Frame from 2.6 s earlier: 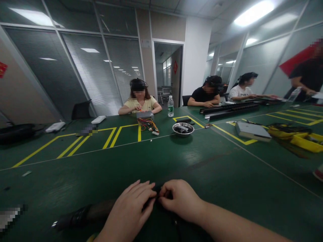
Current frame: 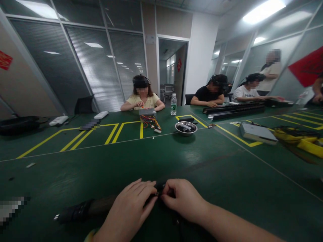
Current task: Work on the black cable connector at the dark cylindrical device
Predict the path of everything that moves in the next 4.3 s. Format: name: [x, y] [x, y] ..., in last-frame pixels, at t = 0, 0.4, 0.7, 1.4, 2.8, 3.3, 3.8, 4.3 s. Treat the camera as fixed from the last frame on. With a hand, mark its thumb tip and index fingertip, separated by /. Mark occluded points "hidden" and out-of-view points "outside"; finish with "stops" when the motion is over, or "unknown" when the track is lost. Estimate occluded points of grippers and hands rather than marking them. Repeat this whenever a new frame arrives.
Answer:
dark cylindrical device with black cable: [107, 204] [109, 205] [109, 204] [110, 204] [121, 200] [109, 203] stops

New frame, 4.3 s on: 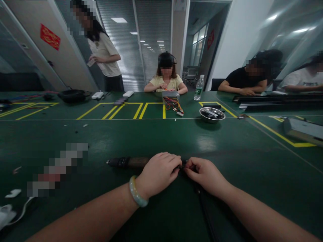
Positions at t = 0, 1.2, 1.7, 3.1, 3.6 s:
left hand: [179, 171]/[182, 167] [180, 169]/[182, 167] [181, 170]/[184, 168] [175, 172]/[185, 169] [173, 166]/[183, 159]
right hand: [187, 170]/[187, 173] [187, 170]/[187, 174] [186, 170]/[186, 173] [187, 168]/[188, 170] [188, 161]/[187, 161]

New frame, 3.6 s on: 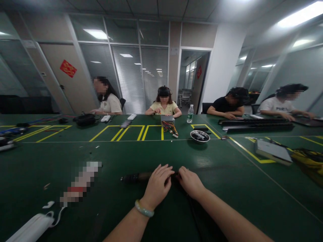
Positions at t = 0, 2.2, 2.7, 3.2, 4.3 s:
dark cylindrical device with black cable: [148, 177] hidden [203, 173] [144, 175] [146, 178]
left hand: [169, 178]/[175, 173] [171, 181]/[175, 179] [175, 184]/[183, 180] [169, 175]/[172, 167] [170, 178]/[171, 171]

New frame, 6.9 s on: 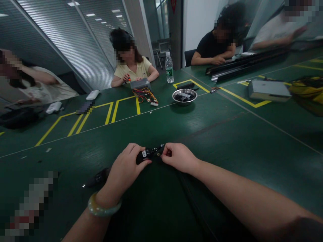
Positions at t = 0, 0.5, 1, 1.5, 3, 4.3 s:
left hand: [150, 160]/[145, 152] [156, 161]/[158, 154] [155, 160]/[157, 154] stops

